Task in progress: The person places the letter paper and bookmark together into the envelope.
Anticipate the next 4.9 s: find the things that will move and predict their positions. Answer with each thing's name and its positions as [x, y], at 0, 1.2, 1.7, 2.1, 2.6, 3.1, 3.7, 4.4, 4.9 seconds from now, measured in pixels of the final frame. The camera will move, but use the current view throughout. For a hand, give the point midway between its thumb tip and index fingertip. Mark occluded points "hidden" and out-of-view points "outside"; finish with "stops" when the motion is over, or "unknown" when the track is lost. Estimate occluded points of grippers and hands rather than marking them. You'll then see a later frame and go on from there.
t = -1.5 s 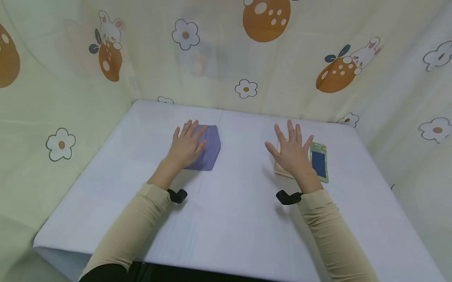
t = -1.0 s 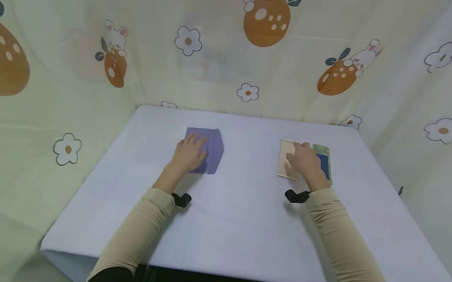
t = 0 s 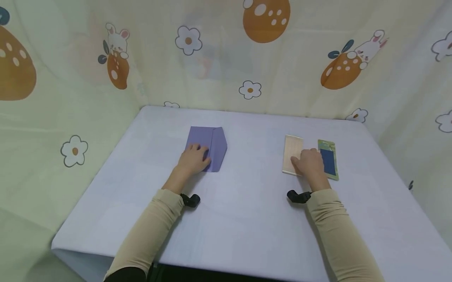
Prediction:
right hand: [303, 157] [302, 155] [302, 154] [307, 152] [310, 150] [309, 151] [307, 148] [304, 148] [303, 147]

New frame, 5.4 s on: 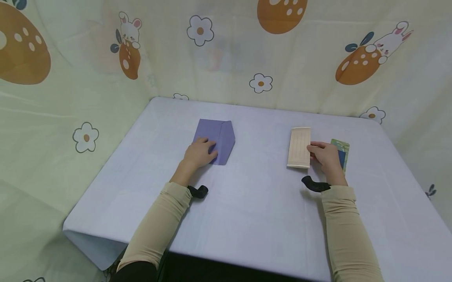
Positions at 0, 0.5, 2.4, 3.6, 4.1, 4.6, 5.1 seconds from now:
cream folded letter paper: [299, 147] [297, 148] [292, 149] [290, 149] [288, 148] stops
right hand: [313, 145] [311, 145] [306, 146] [304, 145] stops

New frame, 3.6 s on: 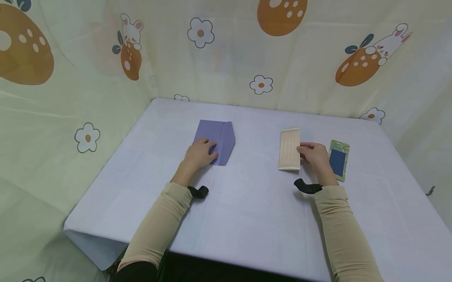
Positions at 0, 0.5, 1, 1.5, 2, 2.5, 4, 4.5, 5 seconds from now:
cream folded letter paper: [290, 150] [288, 149] [287, 149] [286, 148] [285, 149] [285, 149] [284, 147] [282, 145] [276, 143]
right hand: [304, 146] [303, 145] [301, 146] [301, 145] [300, 145] [300, 145] [299, 143] [297, 141] [291, 140]

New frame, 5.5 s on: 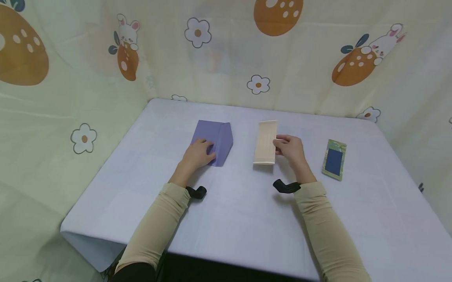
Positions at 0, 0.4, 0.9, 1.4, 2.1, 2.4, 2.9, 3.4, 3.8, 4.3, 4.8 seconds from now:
cream folded letter paper: [266, 143] [260, 142] [249, 142] [244, 146] [240, 144] [237, 146] [234, 145] [225, 147] [225, 147] [221, 147] [219, 147]
right hand: [281, 139] [276, 138] [264, 138] [260, 139] [256, 139] [252, 141] [249, 140] [241, 141] [240, 141] [232, 143] [223, 145]

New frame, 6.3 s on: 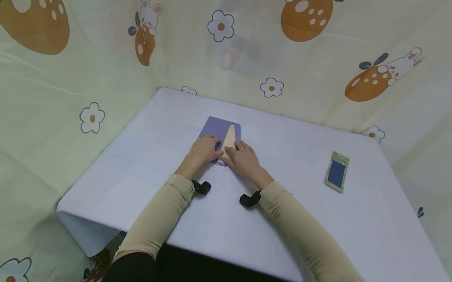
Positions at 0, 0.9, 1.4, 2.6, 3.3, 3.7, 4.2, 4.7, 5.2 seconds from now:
right hand: [231, 153] [239, 150] [236, 146] [285, 137] [333, 139] [346, 151] [345, 160] [341, 167] [343, 167]

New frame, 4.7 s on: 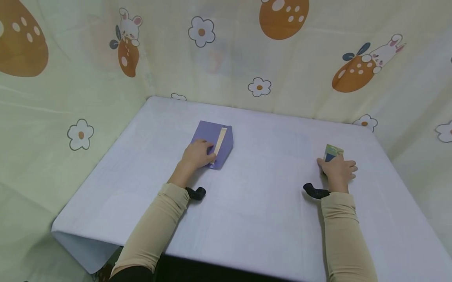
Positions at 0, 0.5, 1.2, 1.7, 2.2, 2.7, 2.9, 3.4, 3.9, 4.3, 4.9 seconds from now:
green and blue bookmark: [333, 163] [331, 162] [331, 162] [330, 162] [326, 161] [321, 160] [321, 160] [318, 159] [316, 158] [313, 157] [311, 157]
right hand: [333, 160] [336, 160] [342, 156] [346, 156] [343, 156] [337, 154] [336, 153] [332, 152] [329, 152] [327, 151] [325, 150]

